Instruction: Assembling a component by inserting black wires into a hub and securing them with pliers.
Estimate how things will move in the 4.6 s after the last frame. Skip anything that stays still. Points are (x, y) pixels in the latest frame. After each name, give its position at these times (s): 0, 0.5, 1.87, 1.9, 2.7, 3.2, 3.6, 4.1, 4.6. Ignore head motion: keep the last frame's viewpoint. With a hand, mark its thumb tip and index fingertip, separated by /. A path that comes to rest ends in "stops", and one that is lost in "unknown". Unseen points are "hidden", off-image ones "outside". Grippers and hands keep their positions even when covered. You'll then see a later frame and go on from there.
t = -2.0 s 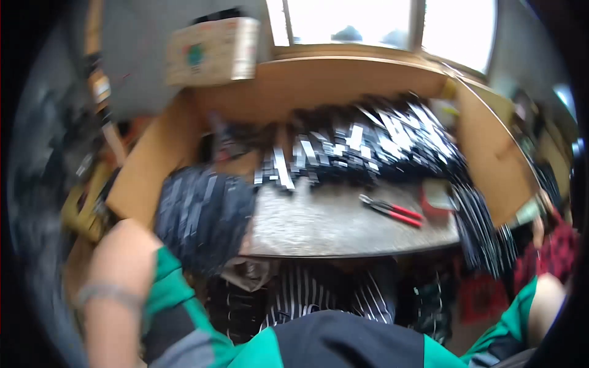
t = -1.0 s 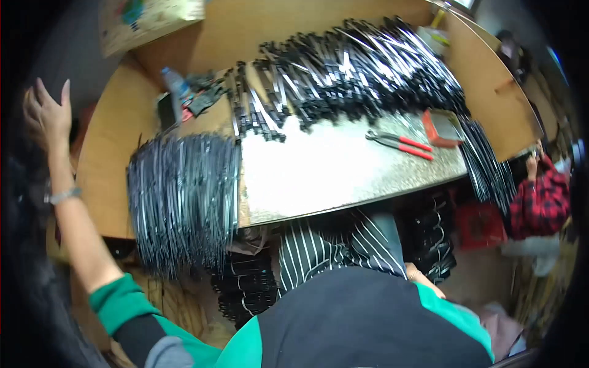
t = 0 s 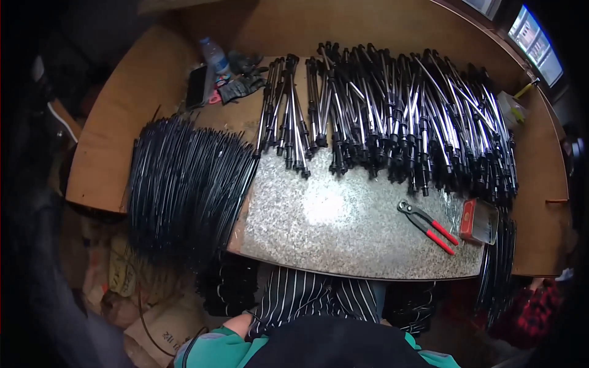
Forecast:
black smartphone: (197, 86) (197, 86) (189, 43) (188, 42) (211, 50) (216, 55) (220, 70) stops
left hand: (258, 289)/(259, 288) (283, 269)/(282, 270) (207, 50)/(176, 53) (210, 48)/(178, 50) (227, 57)/(198, 55) (245, 62)/(214, 52) (324, 156)/(317, 125) (215, 170)/(198, 160) (204, 163)/(188, 157)
right hand: (379, 268)/(379, 266) (400, 281)/(399, 278) (438, 249)/(437, 241) (437, 249)/(436, 242) (433, 250)/(433, 241) (437, 249)/(436, 242) (432, 245)/(437, 232) (446, 232)/(461, 216) (444, 258)/(456, 252)

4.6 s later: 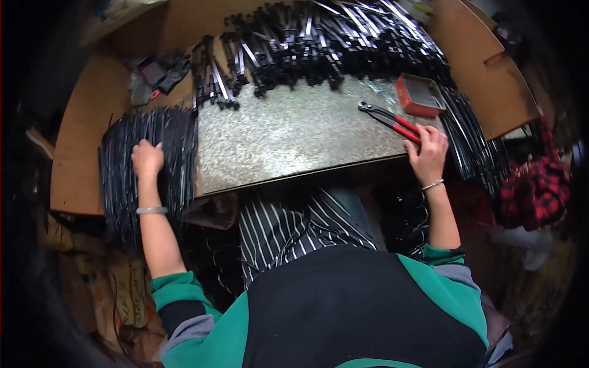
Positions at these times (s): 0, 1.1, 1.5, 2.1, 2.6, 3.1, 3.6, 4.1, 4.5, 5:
bundle of thin black ribs: (150, 152) (162, 88) (289, 24) (328, 133) (316, 142) (340, 115) (289, 86) (300, 84) (312, 95) (342, 77)
left hand: (157, 145)/(144, 147) (174, 78)/(184, 68) (308, 37)/(300, 16) (315, 202)/(327, 211) (335, 220)/(341, 232) (333, 158)/(296, 119) (246, 28)/(228, 8) (281, 47)/(258, 26) (322, 66)/(280, 15) (233, 97)/(215, 81)
right hand: (404, 143)/(413, 132) (372, 200)/(383, 171) (260, 35)/outside (338, 96)/(347, 85) (395, 145)/(395, 142) (382, 192)/(358, 185) (385, 181)/(373, 183) (399, 162)/(393, 162) (380, 188)/(353, 174) (401, 155)/(378, 130)

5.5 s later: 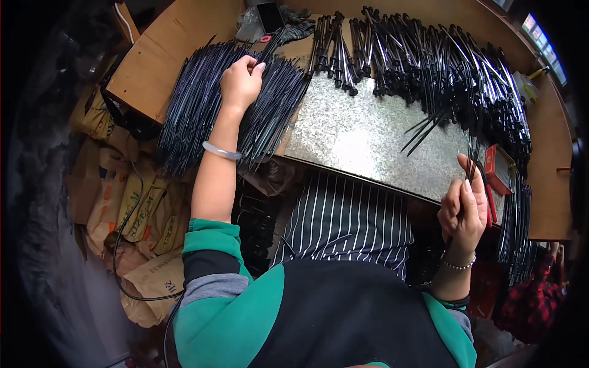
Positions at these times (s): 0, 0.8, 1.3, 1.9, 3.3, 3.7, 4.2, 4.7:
bundle of thin black ribs: (465, 120) (483, 134) (472, 139) (463, 144) (433, 167) (433, 172) stops
thin silver wire: hidden hidden hidden hidden hidden hidden (507, 170) (460, 181)
left hand: (263, 67)/(256, 70) (374, 101)/(379, 98) (475, 103)/(445, 55) (446, 74)/(453, 89) (437, 193)/(450, 186) (427, 179)/(453, 188) (430, 178)/(455, 185) (432, 179)/(452, 187)
right hand: (466, 183)/(460, 155) (482, 187)/(468, 170) (465, 198)/(455, 190) (475, 226)/(457, 212) (424, 172)/(425, 155) (494, 167)/(496, 162) (499, 172)/(500, 168) (462, 193)/(465, 186)

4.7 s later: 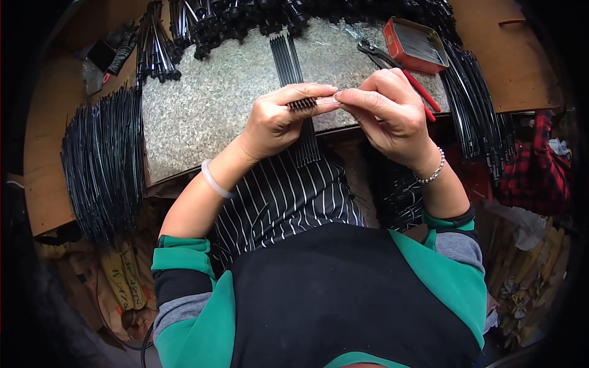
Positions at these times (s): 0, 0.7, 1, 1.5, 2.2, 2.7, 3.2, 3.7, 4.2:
bundle of thin black ribs: (295, 103) (298, 104) (298, 105) (296, 104) (295, 104) (304, 119) (310, 156) (261, 193) (258, 192)
thin silver wire: (333, 96) (322, 108) (312, 110) (303, 112) (293, 116) (330, 165) (338, 217) (220, 272) (212, 271)
thin silver wire: hidden hidden hidden hidden hidden hidden (423, 37) (319, 118) (315, 119)
left hand: (306, 109)/(336, 105) (313, 114)/(331, 109) (315, 115)/(328, 110) (316, 119)/(326, 110) (318, 125)/(324, 112) (302, 187)/(323, 106) (315, 186)/(334, 147) (268, 250)/(282, 202) (264, 249)/(276, 198)
right hand: (348, 109)/(343, 99) (335, 115)/(320, 103) (335, 117)/(315, 106) (330, 115)/(308, 104) (319, 120)/(301, 105) (376, 79)/(377, 72) (424, 36)/(426, 35) (339, 130)/(332, 118) (335, 132)/(326, 120)

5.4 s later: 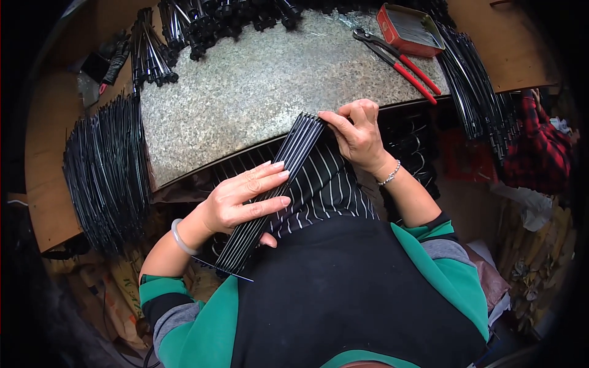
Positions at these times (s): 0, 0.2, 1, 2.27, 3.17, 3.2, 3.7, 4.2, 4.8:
bundle of thin black ribs: (271, 193) (275, 196) (361, 109) (346, 115) (285, 116) (285, 117) (277, 111) (268, 122) (271, 123)
thin silver wire: (223, 270) (229, 272) (321, 174) hidden hidden hidden hidden hidden hidden
thin silver wire: (315, 117) (305, 111) (349, 60) (333, 58) (264, 58) (264, 59) (258, 56) (254, 70) (268, 63)
metal shaft with black hub: hidden hidden (150, 52) (68, 199) (230, 141) (231, 142) (236, 138) (251, 133) (263, 134)
left hand: (275, 248)/(288, 200) (279, 249)/(292, 202) (185, 67)/(166, 72) unknown
right hand: (329, 128)/(321, 112) (311, 151)/(316, 106) (337, 141)/(318, 134) (332, 150)/(305, 140) (283, 153)/(273, 150) (283, 151)/(273, 150) (272, 139)/(264, 139) (271, 135)/(253, 120) (270, 136)/(258, 114)

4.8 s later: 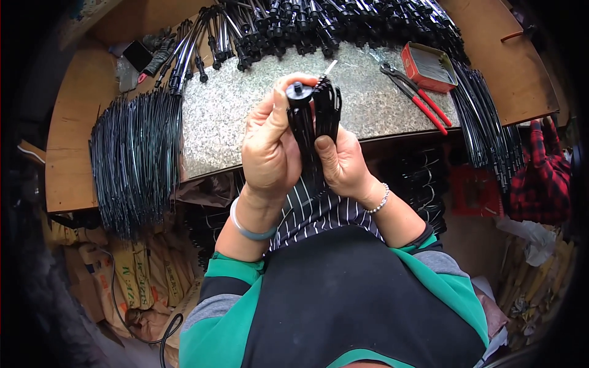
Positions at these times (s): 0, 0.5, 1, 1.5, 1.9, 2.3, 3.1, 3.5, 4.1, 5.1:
red-handled pliers: (417, 95) (417, 95) (417, 95) (417, 95) (417, 95) (417, 95) (417, 95) (417, 95) (411, 89) (341, 141)
bundle of thin black ribs: (315, 129) (315, 133) (311, 130) (307, 132) (310, 134) (312, 135) (287, 133) (281, 155) (260, 146) (264, 136)
thin silver wire: (318, 81) (324, 91) (317, 85) (311, 90) (316, 92) (315, 92) (288, 96) (300, 133) (276, 131) (277, 121)
metal shaft with black hub: (306, 136) (305, 135) (305, 134) (301, 132) (306, 134) (310, 135) (285, 130) (280, 153) (270, 152) (266, 137)
left hand: (268, 86)/(296, 68) (288, 95)/(287, 71) (273, 95)/(295, 77) (290, 97)/(288, 74) (293, 105)/(291, 78) (288, 106)/(299, 77) (222, 99)/(288, 74) (308, 133)/(307, 116) (289, 120)/(297, 112) (288, 117)/(291, 105)
right hand: (310, 140)/(300, 122) (314, 140)/(309, 129) (313, 135)/(305, 129) (311, 140)/(321, 119) (321, 132)/(320, 119) (319, 130)/(317, 121) (308, 148)/(298, 137) (318, 188)/(334, 113) (422, 104)/(430, 102) (378, 179)/(389, 160)

